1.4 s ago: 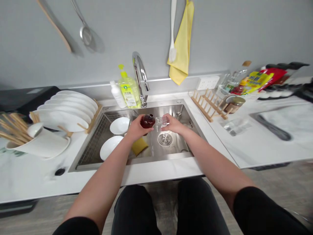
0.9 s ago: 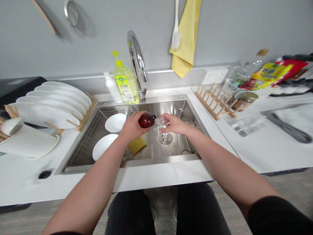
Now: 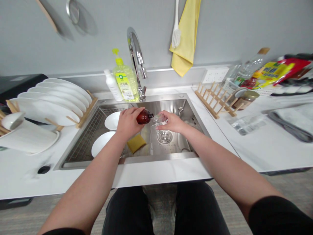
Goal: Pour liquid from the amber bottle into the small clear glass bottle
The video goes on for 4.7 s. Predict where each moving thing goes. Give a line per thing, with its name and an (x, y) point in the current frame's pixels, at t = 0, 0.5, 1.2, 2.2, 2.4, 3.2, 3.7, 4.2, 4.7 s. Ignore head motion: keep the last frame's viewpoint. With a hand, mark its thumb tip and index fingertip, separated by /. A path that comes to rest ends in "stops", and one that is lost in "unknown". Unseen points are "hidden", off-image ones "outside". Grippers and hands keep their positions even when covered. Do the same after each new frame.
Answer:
amber bottle: (141, 117) (141, 116) (138, 113) (136, 111) (137, 112) (136, 111) stops
left hand: (144, 122)/(144, 108) (142, 120)/(145, 107) (140, 119)/(146, 106) (139, 117)/(146, 106) stops

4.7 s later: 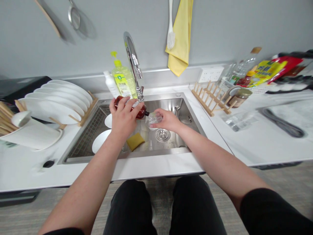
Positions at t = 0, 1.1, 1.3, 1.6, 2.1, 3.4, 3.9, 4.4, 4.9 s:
amber bottle: (131, 107) (131, 99) (131, 99) (132, 97) (134, 91) (121, 121) (114, 148) (115, 153) (115, 153)
small clear glass bottle: (154, 119) (154, 117) (153, 117) (153, 117) (153, 115) (154, 117) (168, 137) (180, 166) (180, 166)
left hand: (135, 114)/(144, 104) (136, 107)/(146, 101) (135, 106)/(147, 100) (136, 107)/(149, 100) (139, 100)/(150, 94) (132, 126)/(119, 112) (121, 152)/(114, 138) (120, 157)/(117, 140) (120, 158)/(117, 141)
right hand: (150, 126)/(153, 116) (149, 124)/(153, 112) (148, 124)/(152, 112) (148, 124)/(152, 111) (147, 122)/(153, 109) (150, 125)/(153, 111) (167, 147)/(170, 128) (180, 180)/(180, 154) (180, 178)/(179, 145)

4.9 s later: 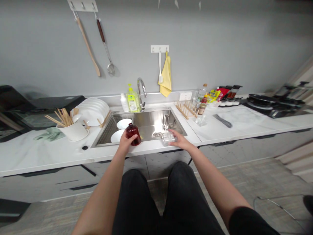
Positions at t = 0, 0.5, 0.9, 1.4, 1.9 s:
amber bottle: (133, 134) (134, 135) (134, 135) (137, 138) (137, 142)
left hand: (137, 135)/(133, 129) (138, 136)/(134, 129) (138, 136)/(134, 129) (142, 140)/(134, 132) (132, 146)/(126, 134)
right hand: (168, 144)/(168, 131) (173, 140)/(176, 128) (169, 144)/(174, 129) (151, 153)/(149, 140) (134, 153)/(136, 136)

